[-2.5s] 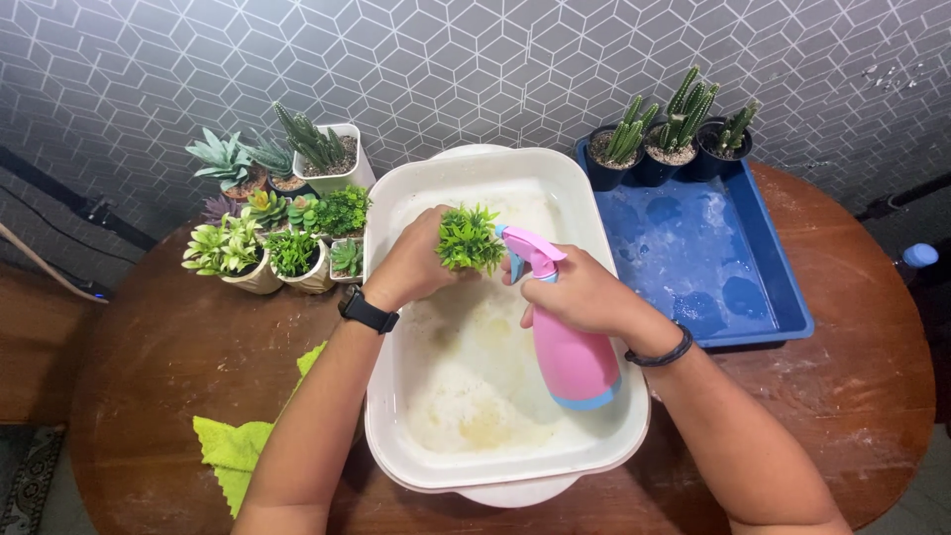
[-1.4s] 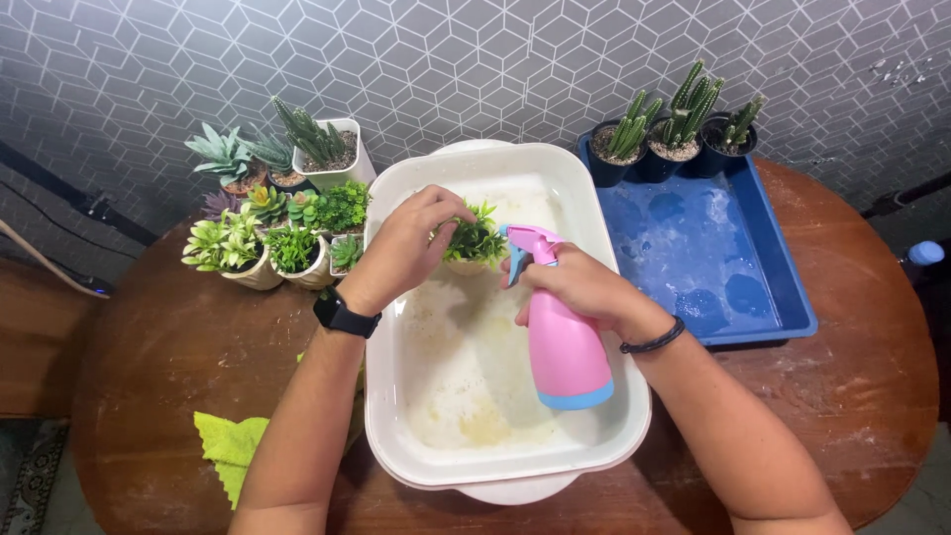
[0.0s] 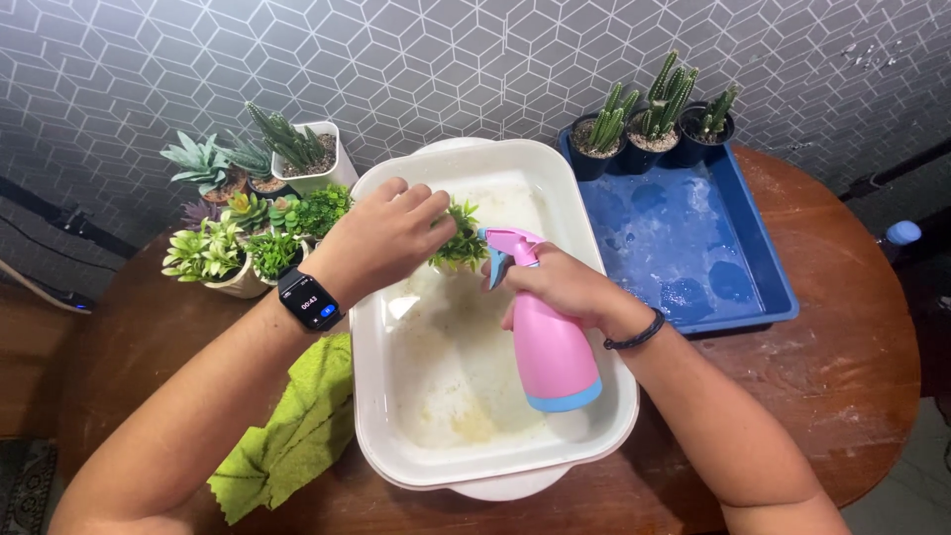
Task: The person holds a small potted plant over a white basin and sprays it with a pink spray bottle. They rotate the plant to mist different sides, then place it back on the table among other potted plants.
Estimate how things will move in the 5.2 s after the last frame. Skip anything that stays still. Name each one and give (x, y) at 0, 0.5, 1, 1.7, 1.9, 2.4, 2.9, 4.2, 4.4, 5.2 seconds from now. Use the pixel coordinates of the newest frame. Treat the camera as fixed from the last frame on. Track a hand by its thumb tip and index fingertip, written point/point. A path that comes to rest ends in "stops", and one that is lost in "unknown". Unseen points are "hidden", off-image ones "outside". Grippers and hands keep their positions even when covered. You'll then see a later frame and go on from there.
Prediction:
pink spray bottle: (548, 331) (551, 333) (544, 317) (538, 302) (538, 296) (532, 303) (513, 331) (588, 244) (584, 247) (494, 303)
small leafy green plant in a cream pot: (456, 241) (456, 241) (456, 241) (452, 238) (442, 219) (411, 170) (406, 176) (510, 186) (510, 181) (504, 181)
left hand: (439, 229)/(437, 226) (441, 253)/(445, 247) (395, 254)/(441, 174) (441, 276)/(450, 162) (458, 250)/(417, 128) (408, 174)/(375, 140) (431, 194)/(402, 151) (531, 220)/(511, 163) (533, 210)/(500, 160) (507, 330)/(480, 201)
right hand: (498, 285)/(500, 275) (496, 287)/(497, 278) (502, 262)/(494, 257) (515, 251)/(498, 233) (522, 243)/(505, 226) (512, 252)/(490, 228) (470, 307)/(450, 260) (584, 203)/(571, 161) (578, 208)/(562, 163) (456, 306)/(474, 217)

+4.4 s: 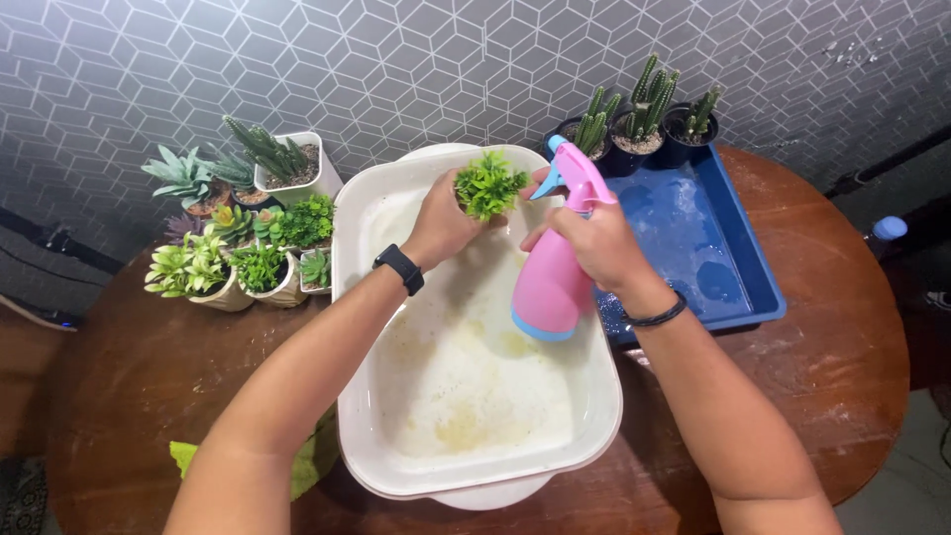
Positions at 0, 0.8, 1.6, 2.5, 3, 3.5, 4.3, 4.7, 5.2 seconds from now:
pink spray bottle: (560, 256) (471, 316) (429, 347) (427, 347) (431, 340) (430, 342) (428, 349) stops
left hand: (513, 219)/(479, 170) (485, 342)/(454, 214) (463, 305)/(467, 262) (462, 295)/(470, 269) (468, 289)/(475, 271) (468, 289)/(474, 289) (460, 290)/(462, 302) (466, 296)/(467, 274) (462, 296)/(455, 301)
right hand: (553, 217)/(536, 172) (433, 320)/(448, 230) (491, 86)/(462, 108) (522, 92)/(471, 120) (520, 98)/(467, 116) (522, 98)/(466, 116) (517, 100)/(465, 117) (514, 101)/(466, 118) (507, 104)/(465, 118)

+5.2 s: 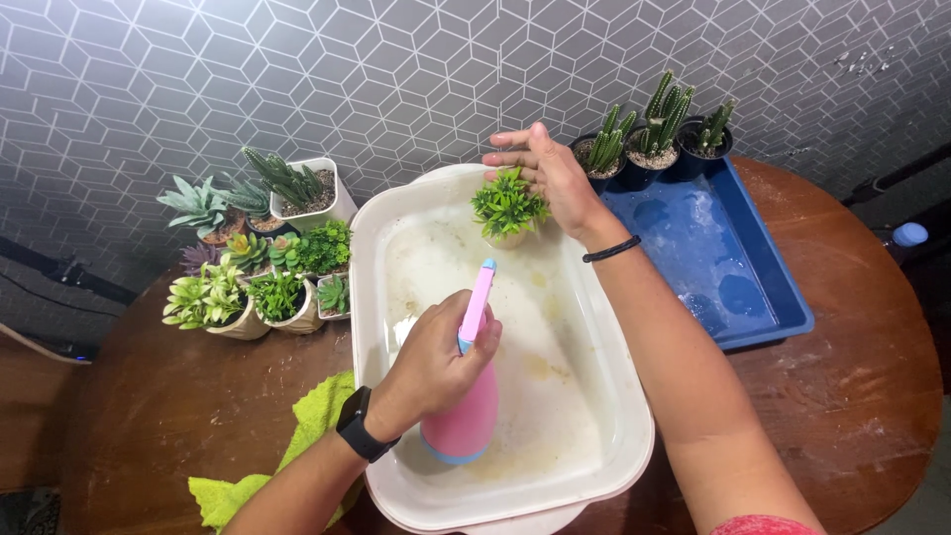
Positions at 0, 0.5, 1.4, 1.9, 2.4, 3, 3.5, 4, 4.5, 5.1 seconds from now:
left hand: (499, 321)/(490, 325) (495, 315)/(494, 299) (494, 318)/(493, 297) (494, 318)/(492, 297) (495, 317)/(494, 296) (502, 319)/(503, 300) (499, 312)/(489, 324) (489, 302)/(492, 290) stops
right hand: (538, 127)/(492, 140) (477, 209)/(490, 160) (513, 263)/(499, 163) (491, 241)/(498, 149) (524, 140)/(517, 138) (528, 142)/(506, 136) (524, 146)/(501, 139) (497, 169)/(489, 153) (510, 256)/(506, 167) (495, 248)/(506, 159)

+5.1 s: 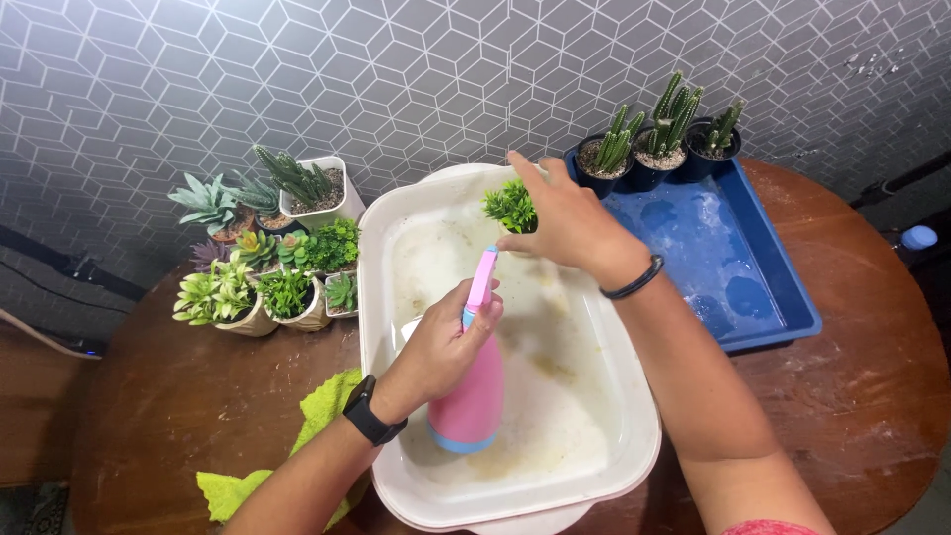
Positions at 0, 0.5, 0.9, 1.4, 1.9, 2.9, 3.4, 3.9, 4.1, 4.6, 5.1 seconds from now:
left hand: (495, 298)/(497, 281) (503, 306)/(515, 296) (509, 319)/(521, 309) (504, 312)/(508, 321) (492, 298)/(497, 289) (491, 300)/(497, 284) (518, 335)/(526, 304) (511, 320)/(513, 304) (505, 314)/(507, 313) (492, 299)/(498, 284) (491, 301)/(497, 279)
right hand: (501, 246)/(512, 157) (511, 162)/(529, 132) (557, 131)/(515, 145) (547, 137)/(505, 150) (512, 247)/(512, 169) (499, 195)/(527, 173) (543, 142)/(509, 143) (538, 150)/(502, 150) (536, 150)/(499, 151) (509, 263)/(503, 172) (505, 262)/(496, 195)

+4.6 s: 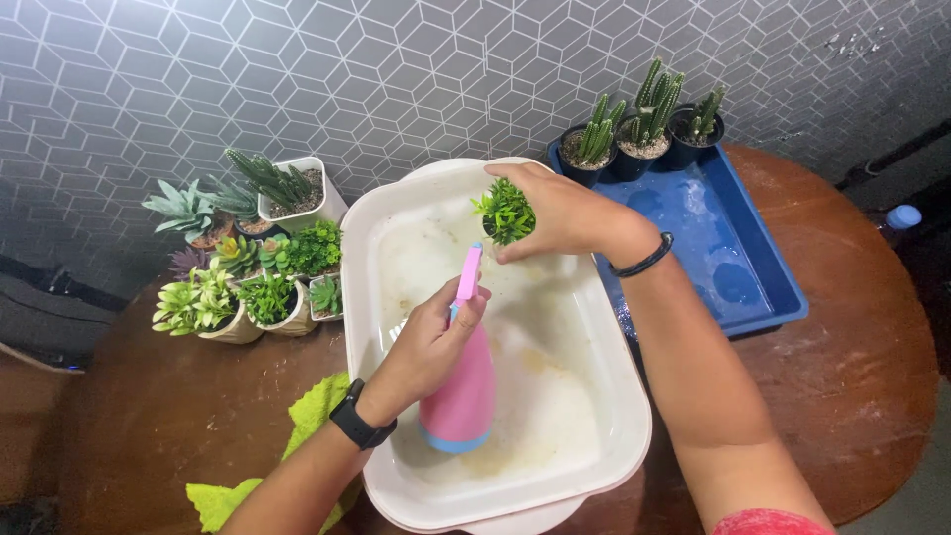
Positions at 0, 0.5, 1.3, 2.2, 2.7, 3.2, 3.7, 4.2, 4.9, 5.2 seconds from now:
small leafy green plant in a cream pot: (507, 218) (497, 220) (492, 222) (503, 229) (503, 229) (503, 229) (514, 237) (517, 238) (495, 224) (490, 221)
right hand: (492, 259)/(483, 167) (489, 257)/(479, 190) (483, 258)/(486, 175) (498, 160)/(488, 162) (500, 156)/(477, 161) (493, 157)/(473, 165) (490, 251)/(500, 177) (517, 290)/(505, 175) (498, 253)/(481, 166) (488, 252)/(472, 141)

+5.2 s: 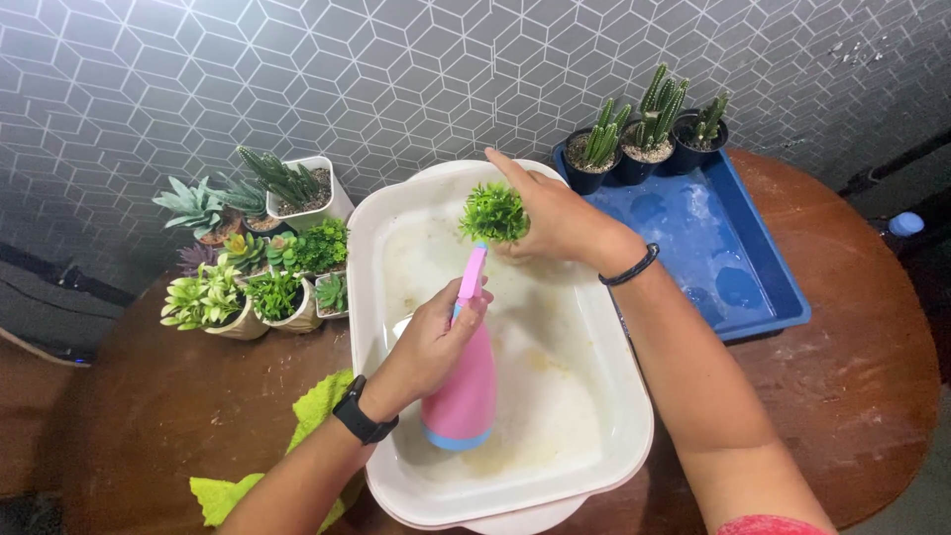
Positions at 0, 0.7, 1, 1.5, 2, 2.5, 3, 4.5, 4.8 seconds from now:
small leafy green plant in a cream pot: (496, 221) (494, 209) (496, 201) (493, 223) (487, 224) (496, 205) (481, 217) (468, 223) (468, 220)
left hand: (479, 299)/(488, 280) (477, 298)/(488, 280) (478, 299)/(489, 281) (475, 300)/(485, 283) (477, 302)/(483, 294) (481, 304)/(491, 292) (479, 310)/(485, 305) (479, 311)/(477, 292) (474, 306)/(471, 307)
right hand: (494, 253)/(479, 143) (489, 242)/(500, 122) (506, 209)/(515, 120) (487, 266)/(487, 141) (483, 268)/(487, 143) (487, 236)/(511, 128) (479, 262)/(489, 158) (467, 277)/(472, 211) (474, 271)/(481, 209)

